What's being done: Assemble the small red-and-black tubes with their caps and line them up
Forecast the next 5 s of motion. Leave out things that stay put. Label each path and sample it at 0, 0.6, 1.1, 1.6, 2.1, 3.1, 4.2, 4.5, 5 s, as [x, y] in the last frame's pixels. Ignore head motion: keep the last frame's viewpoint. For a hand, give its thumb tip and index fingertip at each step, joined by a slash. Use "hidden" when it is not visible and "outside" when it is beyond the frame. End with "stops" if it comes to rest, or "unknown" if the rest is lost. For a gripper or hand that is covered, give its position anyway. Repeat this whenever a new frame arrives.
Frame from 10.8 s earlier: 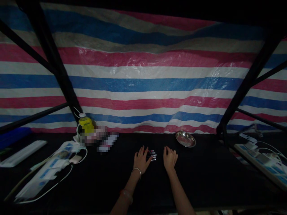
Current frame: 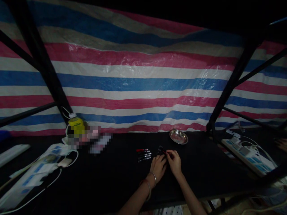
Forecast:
black pen-like tube: [144, 159] [144, 159] [144, 159] [144, 159] [145, 159] [148, 158] [142, 151] [143, 151] [142, 154]
left hand: [165, 164]/[168, 160] [158, 160]/[162, 157] [156, 154]/[158, 153] [158, 154]/[159, 155] [158, 158]/[156, 155] [144, 164]/[143, 163] [140, 159]/[142, 159] [140, 159]/[142, 159] [136, 159]/[136, 158]
right hand: [166, 152]/[165, 151] [162, 151]/[161, 151] [161, 154]/[160, 154] [161, 154]/[160, 154] [157, 156]/[158, 153] [159, 154]/[161, 153] [148, 149]/[148, 144] [149, 148]/[150, 145] [149, 158]/[149, 155]

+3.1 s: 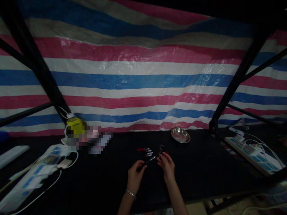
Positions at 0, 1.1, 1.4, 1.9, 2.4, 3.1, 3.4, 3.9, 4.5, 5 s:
black pen-like tube: [149, 161] [143, 158] [144, 157] [144, 159] [143, 161] [147, 165] stops
left hand: [146, 165]/[145, 164] [141, 162]/[143, 161] [141, 161]/[144, 161] [138, 160]/[138, 159] [138, 161]/[138, 161] [149, 159]/[151, 156] [159, 159]/[162, 154] [159, 160]/[162, 159] [154, 152]/[156, 150] [151, 156]/[152, 155]
right hand: [161, 155]/[163, 153] [149, 151]/[150, 145] [151, 151]/[151, 146] [151, 159]/[151, 156] [151, 162]/[150, 160] [164, 151]/[164, 149] [164, 152]/[164, 150] [165, 152]/[165, 151] [160, 154]/[160, 152] [159, 155]/[159, 152]

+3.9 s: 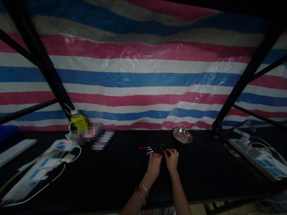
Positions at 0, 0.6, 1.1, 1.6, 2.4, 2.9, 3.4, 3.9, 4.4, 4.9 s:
small black cap: hidden [158, 150] [156, 153] [154, 154] [153, 155] [159, 153] [156, 153] hidden hidden hidden
left hand: [159, 159]/[163, 158] [155, 150]/[156, 149] [151, 154]/[152, 154] [150, 156]/[151, 156] [150, 157]/[151, 155] [142, 158]/[140, 152] [140, 162]/[136, 155] [138, 157]/[136, 153] [139, 156]/[138, 154] [141, 158]/[139, 156]
right hand: [165, 151]/[165, 150] [160, 153]/[160, 151] [159, 154]/[159, 151] [156, 156]/[156, 153] [155, 157]/[155, 154] [160, 152]/[162, 151] [156, 153]/[157, 151] [155, 149]/[157, 148] [155, 146]/[158, 143] [150, 151]/[149, 146]

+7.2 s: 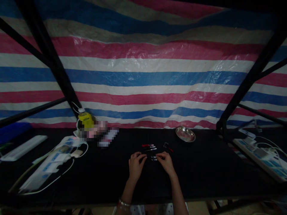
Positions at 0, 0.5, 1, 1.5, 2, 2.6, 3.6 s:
small black cap: hidden hidden hidden hidden [163, 146] [158, 153] [159, 151]
left hand: [145, 157]/[147, 155] [144, 154]/[145, 152] [163, 149]/[167, 147] [163, 153]/[167, 154] [160, 147]/[163, 146] [153, 148]/[153, 148] [155, 158]/[149, 148]
right hand: [157, 156]/[155, 155] [170, 150]/[171, 148] [170, 148]/[171, 146] [169, 148]/[169, 147] [169, 148]/[169, 147] [160, 154]/[160, 152] [162, 151]/[163, 148]

